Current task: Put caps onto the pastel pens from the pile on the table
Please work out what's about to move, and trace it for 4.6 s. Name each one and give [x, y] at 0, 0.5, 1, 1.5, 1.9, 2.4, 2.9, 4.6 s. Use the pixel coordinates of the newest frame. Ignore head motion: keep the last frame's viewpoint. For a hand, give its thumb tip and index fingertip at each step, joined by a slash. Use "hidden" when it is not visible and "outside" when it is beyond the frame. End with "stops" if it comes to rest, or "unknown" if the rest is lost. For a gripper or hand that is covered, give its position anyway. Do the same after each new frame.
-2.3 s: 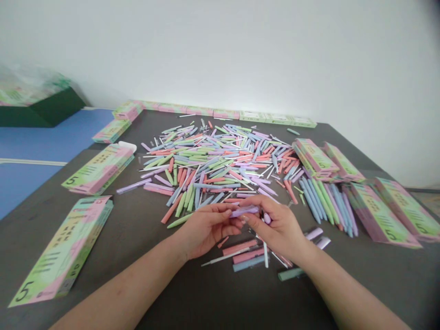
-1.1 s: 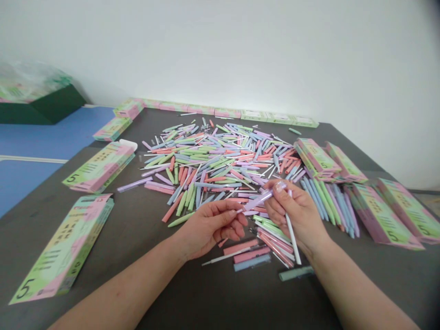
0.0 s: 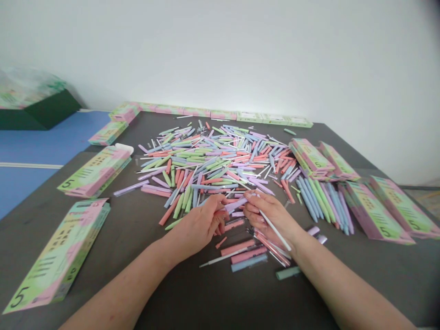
purple pen barrel: [236, 205] [235, 211] [229, 211] [224, 217] [238, 225] [238, 226] [235, 221] [209, 197]
white pen refill: [275, 230] [276, 232] [271, 242] [266, 232] [271, 215] [265, 210] [246, 215] [217, 188]
left hand: [226, 212]/[228, 208] [231, 218]/[226, 216] [234, 223]/[237, 209] [229, 206]/[229, 220] [243, 229]/[247, 229] [243, 231]/[251, 226] [240, 225]/[247, 222] [218, 195]/[221, 200]
right hand: [246, 196]/[251, 201] [243, 202]/[246, 207] [238, 205]/[236, 212] [247, 194]/[246, 205] [282, 179]/[274, 183] [289, 181]/[279, 183] [252, 198]/[245, 199] [258, 187]/[256, 188]

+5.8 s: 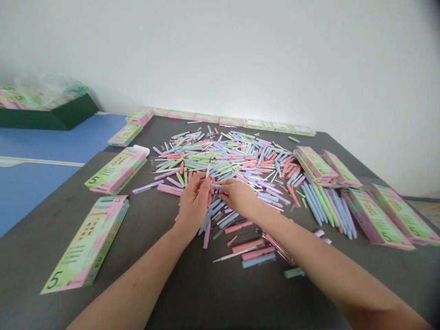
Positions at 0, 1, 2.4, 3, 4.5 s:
purple pen barrel: [205, 187] [232, 207] [238, 214] [241, 215] [227, 200]
white pen refill: [208, 171] [242, 199] [247, 209] [248, 212] [234, 194]
purple tapered pen grip: hidden [286, 193] [294, 206] [279, 211] hidden
left hand: [212, 179]/[214, 182] [239, 207]/[243, 209] [242, 215]/[244, 222] [247, 218]/[250, 220] [233, 200]/[234, 208]
right hand: [221, 194]/[219, 197] [263, 194]/[260, 191] [269, 201]/[262, 199] [261, 208]/[250, 207] [255, 172]/[251, 171]

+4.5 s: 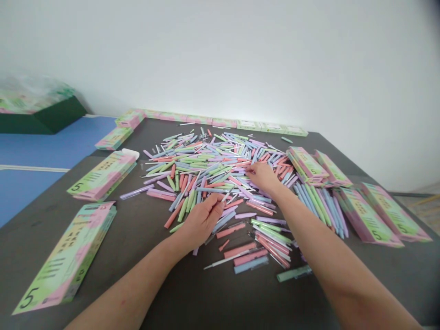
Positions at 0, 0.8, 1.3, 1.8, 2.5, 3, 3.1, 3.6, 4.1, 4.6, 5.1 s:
purple pen barrel: [218, 204] [220, 205] [223, 208] [228, 213] [231, 218] [228, 218] [228, 218] [232, 218] [229, 216] stops
white pen refill: [225, 197] [227, 198] [229, 202] [234, 208] [236, 216] hidden hidden hidden hidden hidden hidden
purple tapered pen grip: hidden [248, 181] [256, 195] [269, 198] [256, 208] [250, 211] [250, 212] [250, 213] [247, 212] [245, 213] [242, 214]
left hand: [224, 204]/[226, 212] [225, 205]/[226, 213] [228, 210]/[229, 216] [232, 215]/[231, 223] [234, 221]/[237, 221] [236, 223]/[236, 212] [235, 223]/[236, 213] [235, 223]/[236, 214] [231, 219]/[232, 213] [228, 221]/[231, 208] [228, 220]/[232, 208]
right hand: [248, 174]/[245, 172] [250, 182]/[243, 178] [258, 199]/[251, 192] [266, 202]/[265, 194] [254, 213]/[251, 207] [247, 216]/[242, 209] [247, 217]/[242, 210] [242, 215]/[240, 217] [248, 218]/[244, 209] [246, 218]/[243, 210] [246, 215]/[246, 220]

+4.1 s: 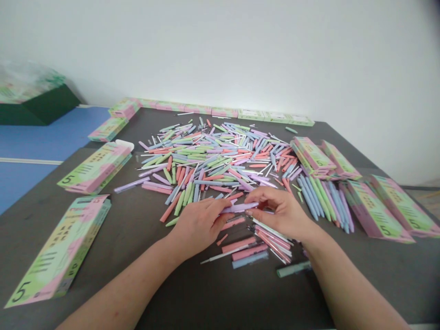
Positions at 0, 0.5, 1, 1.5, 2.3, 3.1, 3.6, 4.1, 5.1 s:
purple pen barrel: [227, 210] [225, 210] [225, 210] [225, 211] [226, 210] [219, 189] [231, 194] [242, 225] [242, 224]
purple tapered pen grip: [246, 206] [244, 207] [240, 208] [240, 209] [244, 207] [247, 191] [258, 183] [246, 197] [244, 198]
left hand: [229, 214]/[230, 207] [227, 215]/[230, 202] [226, 214]/[230, 201] [227, 214]/[231, 203] [225, 213]/[230, 203] [213, 188]/[214, 192] [224, 197]/[230, 194] [239, 249]/[255, 227] [236, 245]/[252, 235]
right hand: [247, 212]/[243, 203] [245, 213]/[242, 204] [245, 209]/[246, 215] [244, 208]/[247, 220] [241, 209]/[235, 207] [253, 192]/[252, 191] [264, 182]/[261, 180] [246, 192]/[245, 198] [244, 195]/[242, 200]

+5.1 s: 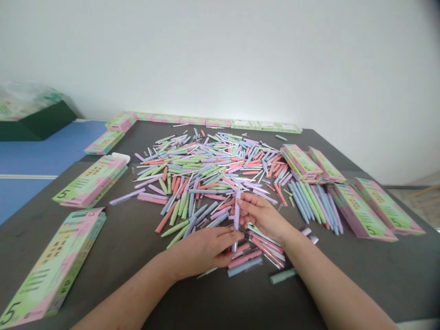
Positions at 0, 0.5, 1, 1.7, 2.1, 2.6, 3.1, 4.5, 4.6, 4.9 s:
purple pen barrel: [236, 231] [236, 209] [244, 195] hidden hidden hidden hidden hidden hidden hidden
purple tapered pen grip: [237, 205] [256, 196] [260, 201] hidden hidden hidden hidden hidden hidden hidden
pink pen barrel: [280, 194] [280, 194] [280, 194] [280, 194] [280, 194] [279, 192] [260, 196] [226, 209] stops
left hand: [231, 253]/[246, 242] [223, 225]/[235, 224] [213, 209]/[213, 190] [209, 211]/[214, 198] [207, 212]/[216, 199] [207, 213]/[219, 202] [218, 212]/[221, 196] [219, 212]/[222, 209] stops
right hand: [237, 202]/[235, 208] [250, 200]/[251, 196] [262, 201]/[256, 201] [313, 204]/[317, 202] [309, 195]/[309, 197] [279, 192]/[281, 195] [256, 193]/[256, 196] [269, 189]/[266, 190] [269, 190]/[266, 191] [280, 183]/[279, 185]

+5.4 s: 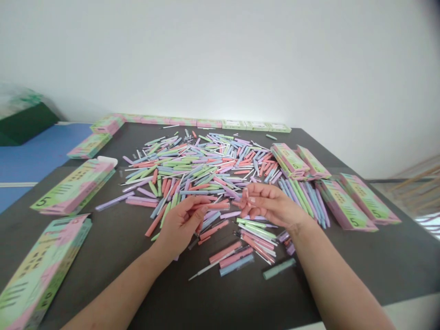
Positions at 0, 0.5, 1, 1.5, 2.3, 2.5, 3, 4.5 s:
pink pen barrel: [213, 206] [212, 204] [214, 207] [213, 210] [202, 208] [200, 207] [205, 211] [210, 217]
small clear pen clip: [245, 194] [237, 202] [234, 207] [223, 208] [224, 216] [223, 217] [223, 216] [216, 215]
left hand: [206, 207]/[211, 205] [204, 207]/[210, 203] [205, 208]/[211, 204] [216, 219]/[221, 216] [208, 210]/[199, 203] [206, 210]/[196, 204] [213, 217]/[210, 209] [216, 217]/[217, 225]
right hand: [249, 202]/[245, 199] [243, 212]/[229, 194] [239, 210]/[228, 203] [230, 218]/[219, 201] [227, 218]/[223, 213] [229, 218]/[226, 212] [230, 218]/[225, 212] [220, 218]/[213, 215]

